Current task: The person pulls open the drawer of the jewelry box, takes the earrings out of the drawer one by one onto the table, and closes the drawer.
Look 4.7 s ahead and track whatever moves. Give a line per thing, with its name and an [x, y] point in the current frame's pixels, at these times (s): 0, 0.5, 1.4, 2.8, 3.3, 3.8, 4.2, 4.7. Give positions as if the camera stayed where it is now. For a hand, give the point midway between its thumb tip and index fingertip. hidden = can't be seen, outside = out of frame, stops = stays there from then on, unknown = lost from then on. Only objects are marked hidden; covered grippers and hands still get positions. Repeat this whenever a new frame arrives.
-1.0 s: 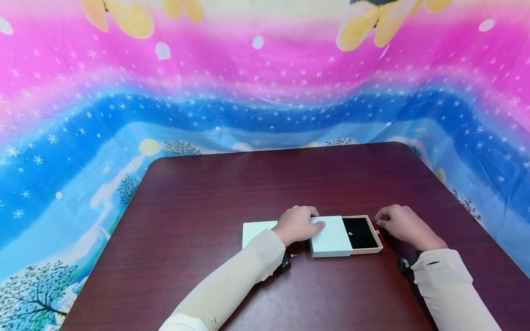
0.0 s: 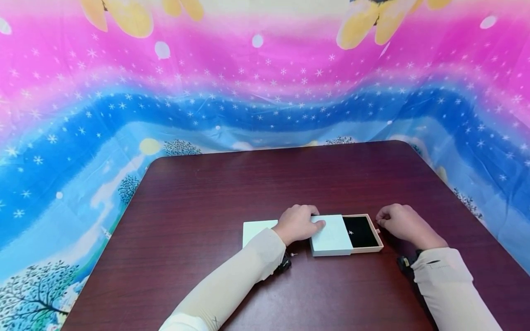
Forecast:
right hand: [382, 222] [382, 223] [384, 222] [374, 222] [369, 225] [363, 225] [357, 228] [355, 229]

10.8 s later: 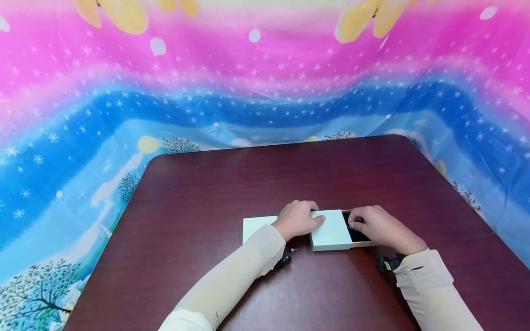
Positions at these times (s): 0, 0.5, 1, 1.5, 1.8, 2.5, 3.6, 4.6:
small silver earring: [350, 227] [351, 226] [353, 227] [357, 226] [361, 227] [367, 227] [378, 228] [383, 229]
right hand: [355, 226] [355, 225] [357, 226] [360, 227] [364, 226] [371, 226] [381, 226] [387, 229]

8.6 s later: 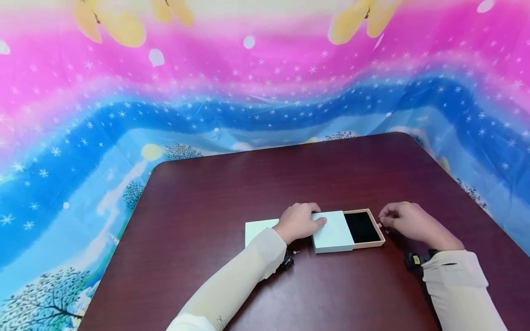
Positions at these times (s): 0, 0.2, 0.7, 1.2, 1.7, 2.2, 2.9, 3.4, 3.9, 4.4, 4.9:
left hand: [327, 216] [327, 216] [330, 212] [331, 219] [329, 229] [328, 236] [332, 234] [333, 233] [335, 233] stops

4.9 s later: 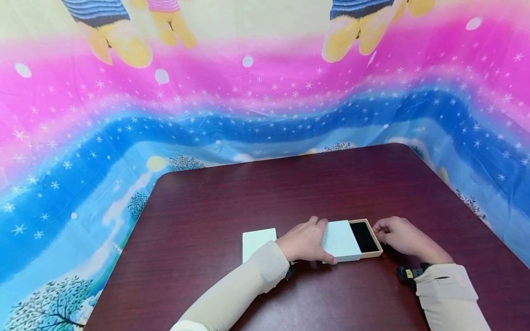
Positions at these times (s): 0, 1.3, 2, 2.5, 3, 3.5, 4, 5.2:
white jewelry box sleeve: [340, 241] [346, 241] [349, 240] [350, 241] [350, 240] [352, 239] [353, 240] [357, 240]
left hand: [335, 244] [342, 243] [344, 243] [346, 243] [347, 243] [348, 242] [349, 242] [354, 242]

